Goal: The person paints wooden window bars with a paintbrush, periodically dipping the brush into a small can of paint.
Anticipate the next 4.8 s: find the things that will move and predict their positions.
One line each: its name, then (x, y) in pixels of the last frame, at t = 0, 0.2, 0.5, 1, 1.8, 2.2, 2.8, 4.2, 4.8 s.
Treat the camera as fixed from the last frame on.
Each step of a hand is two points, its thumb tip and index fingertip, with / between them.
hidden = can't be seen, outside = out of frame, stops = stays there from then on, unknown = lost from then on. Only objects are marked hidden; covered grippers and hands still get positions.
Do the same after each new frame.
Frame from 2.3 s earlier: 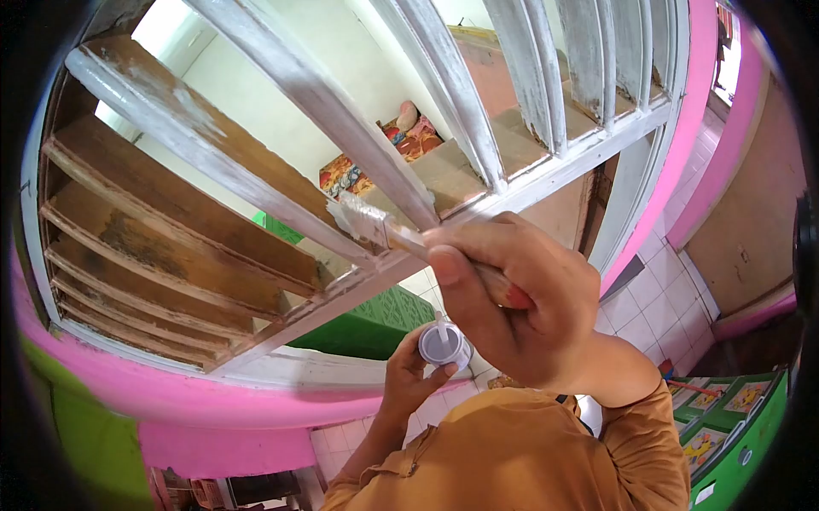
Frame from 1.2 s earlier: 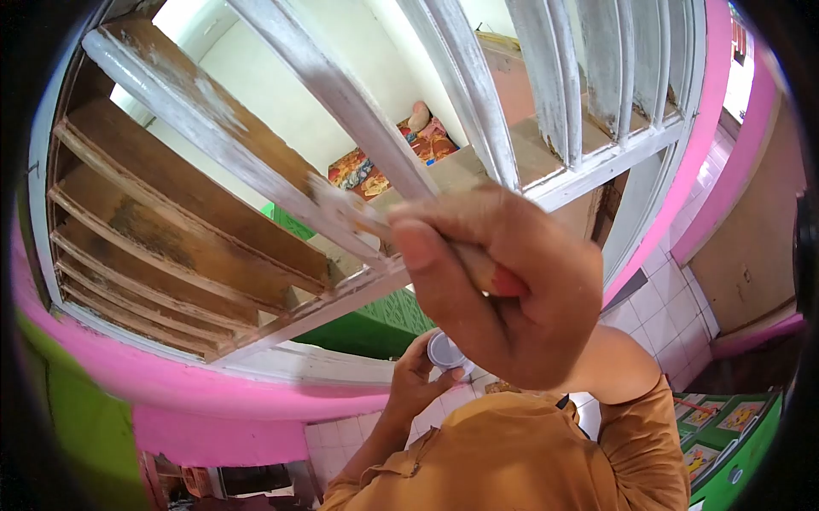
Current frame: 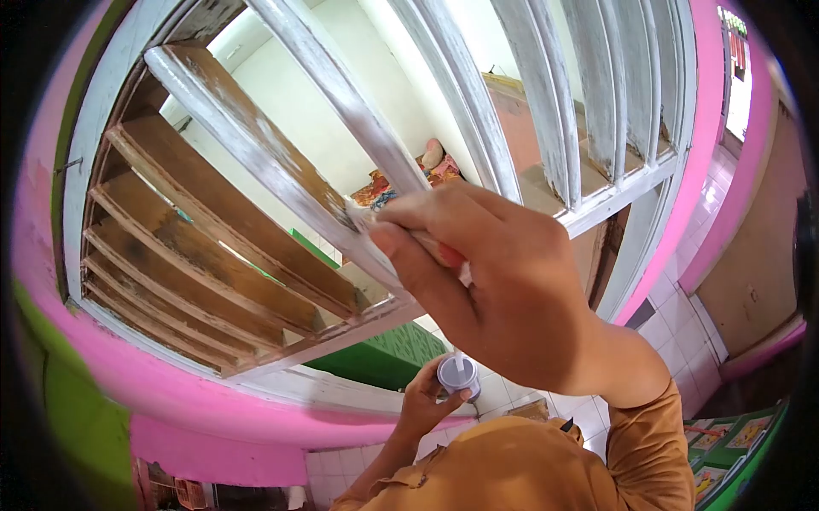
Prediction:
wooden paintbrush with red tip: (412, 235) (355, 129) (401, 193) (396, 155) (365, 168) (367, 165) (407, 202) outside outside
right hand: (393, 231)/(394, 213) (338, 142)/(373, 152) (386, 205)/(406, 192) (391, 177)/(400, 172) (394, 172)/(403, 167) (399, 176)/(397, 168) (402, 213)/(409, 197) (228, 14)/(292, 31) outside/(301, 10)

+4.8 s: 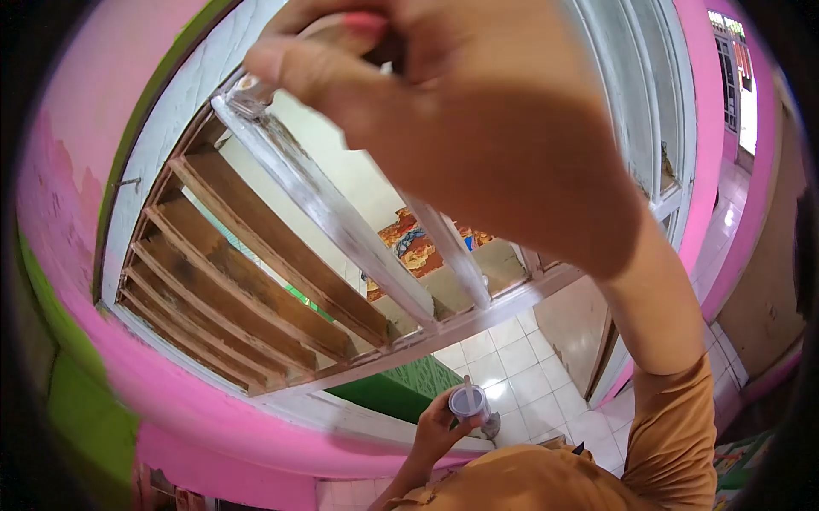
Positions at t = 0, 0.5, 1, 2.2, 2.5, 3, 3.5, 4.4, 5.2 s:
wooden paintbrush with red tip: (305, 49) (354, 107) (340, 69) (321, 76) (332, 81) (366, 150) (346, 135) (363, 218) (426, 293)
right hand: (330, 77)/(363, 99) (369, 109)/(398, 123) (365, 103)/(396, 117) (364, 133)/(380, 123) (394, 161)/(396, 140) (382, 169)/(375, 149) (362, 142)/(368, 137) (369, 199)/(385, 192) (422, 316)/(452, 299)

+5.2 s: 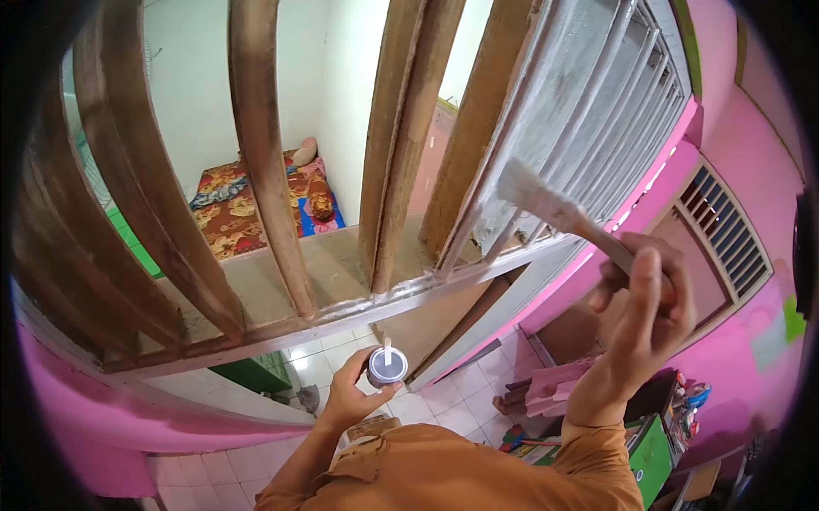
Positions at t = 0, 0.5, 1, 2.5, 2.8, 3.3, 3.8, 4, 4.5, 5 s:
wooden paintbrush with red tip: (589, 230) (557, 268) (696, 12) (558, 182) (498, 264) (482, 274) (503, 274) (523, 311) (424, 374) (401, 374)
small paint can with stirrer: (386, 368) (378, 379) (376, 382) (364, 384) (366, 383) (367, 381) (370, 376) stops
left hand: (399, 386)/(385, 351) (388, 399)/(375, 360) (388, 403)/(374, 364) (375, 404)/(362, 367) (376, 402)/(365, 367) (378, 400)/(367, 365) (379, 396)/(367, 360) (377, 392)/(364, 352) (380, 394)/(370, 349) (383, 397)/(372, 352)
right hand: (648, 246)/(628, 240) (582, 298)/(595, 285) unknown

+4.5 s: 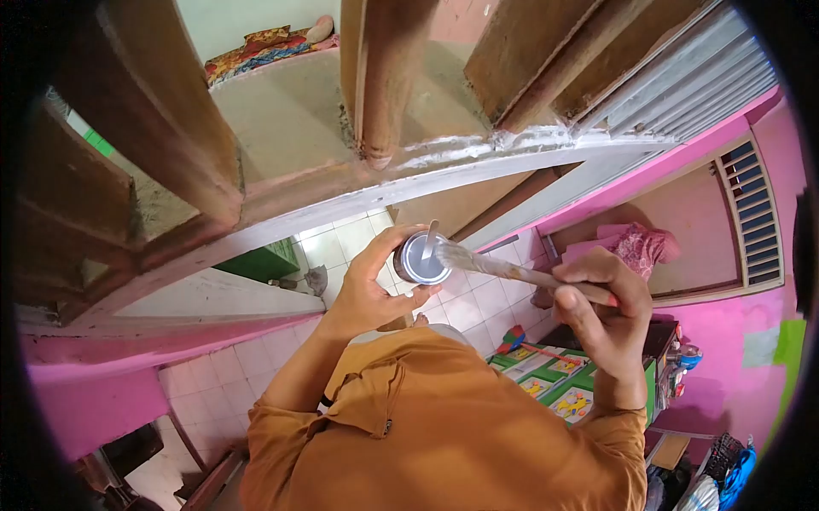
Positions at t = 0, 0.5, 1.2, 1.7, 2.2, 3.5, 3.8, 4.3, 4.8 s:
wooden paintbrush with red tip: (518, 273) (481, 270) (458, 257) (496, 241) (502, 242) (592, 248) (626, 240) (719, 204) hidden
small paint can with stirrer: (424, 259) (424, 266) (423, 262) (422, 254) (435, 243) (513, 240) (523, 235) (512, 231) (487, 240)
left hand: (431, 291)/(424, 229) (434, 296)/(426, 234) (433, 292)/(426, 232) (430, 283)/(420, 226) (445, 274)/(435, 214) (524, 280)/(516, 206) (537, 275)/(530, 206) (528, 273)/(523, 201) (502, 281)/(492, 207)
right hand: (555, 295)/(565, 274) (496, 272)/(500, 262) (466, 259)/(470, 248) (527, 228)/(521, 226) (541, 230)/(523, 233) (637, 274)/(614, 255) (665, 284)/(648, 259) (751, 286)/(758, 251) unknown

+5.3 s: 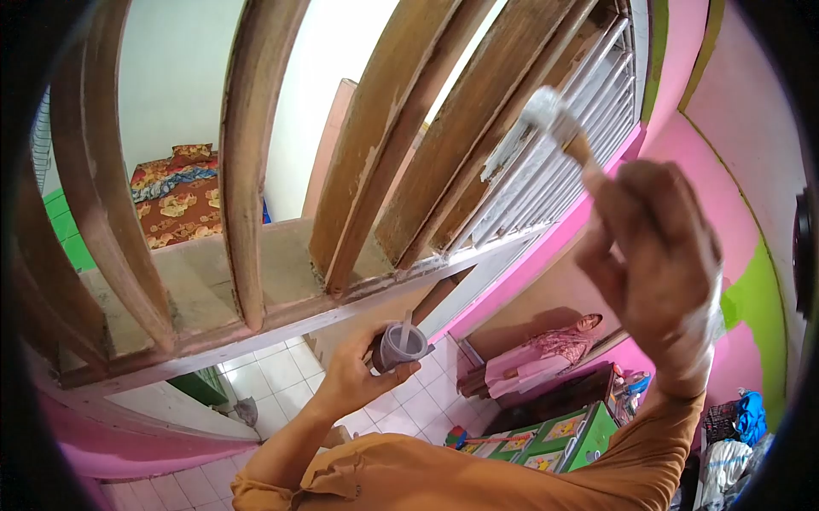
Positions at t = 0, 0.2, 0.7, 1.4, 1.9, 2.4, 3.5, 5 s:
wooden paintbrush with red tip: (578, 151) (541, 197) (587, 160) (630, 98) (655, 45) (639, 42) (628, 62) (523, 188)
small paint can with stirrer: (401, 347) (398, 352) (393, 353) (394, 356) (392, 355) (393, 353) (389, 359) (386, 366)
left hand: (418, 373)/(401, 327) (416, 372)/(399, 330) (413, 376)/(395, 334) (410, 377)/(395, 334) (407, 377)/(394, 337) (409, 373)/(392, 332) (403, 381)/(387, 340) (404, 389)/(385, 344)
right hand: (601, 235)/(588, 183) (584, 264)/(567, 218) (626, 226)/(607, 183) (682, 141)/(671, 112) (692, 89)/(679, 59) (677, 71)/(656, 44) (653, 102)/(643, 79) (545, 251)/(538, 227)

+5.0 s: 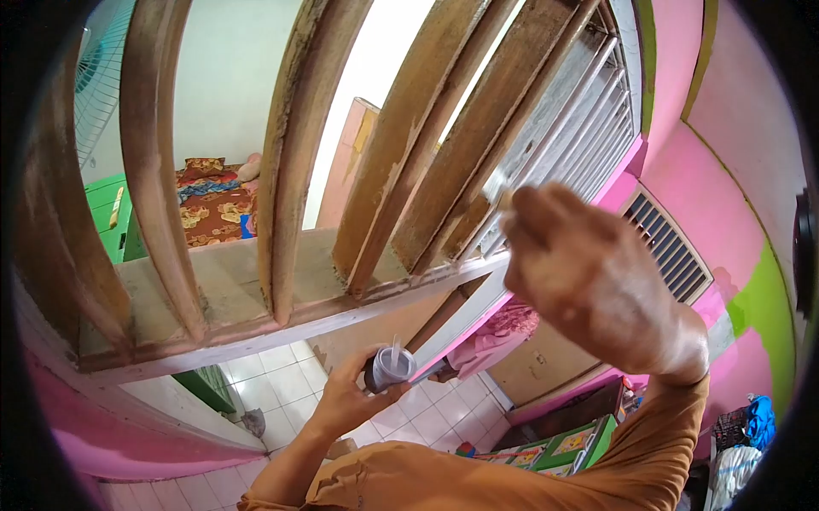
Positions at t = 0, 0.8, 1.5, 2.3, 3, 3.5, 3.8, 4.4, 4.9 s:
wooden paintbrush with red tip: (504, 199) (484, 206) (479, 226) (488, 236) (483, 252) (491, 230) (464, 237) (461, 253) (449, 251)
small paint can with stirrer: (390, 369) (377, 372) (378, 371) (380, 330) (384, 336) (387, 340) (382, 357) (375, 365) (376, 367)
left hand: (407, 391)/(390, 349) (394, 392)/(376, 352) (393, 391)/(376, 354) (390, 345)/(377, 317) (413, 305)/(406, 287) (399, 353)/(385, 323) (397, 373)/(382, 340) (391, 383)/(374, 348) (389, 383)/(374, 348)
right hand: (527, 254)/(517, 232) (495, 271)/(489, 246) (502, 294)/(493, 259) (516, 289)/(499, 258) (522, 311)/(502, 277) (517, 286)/(504, 246) (492, 311)/(487, 281) (492, 296)/(475, 273) (491, 293)/(474, 270)

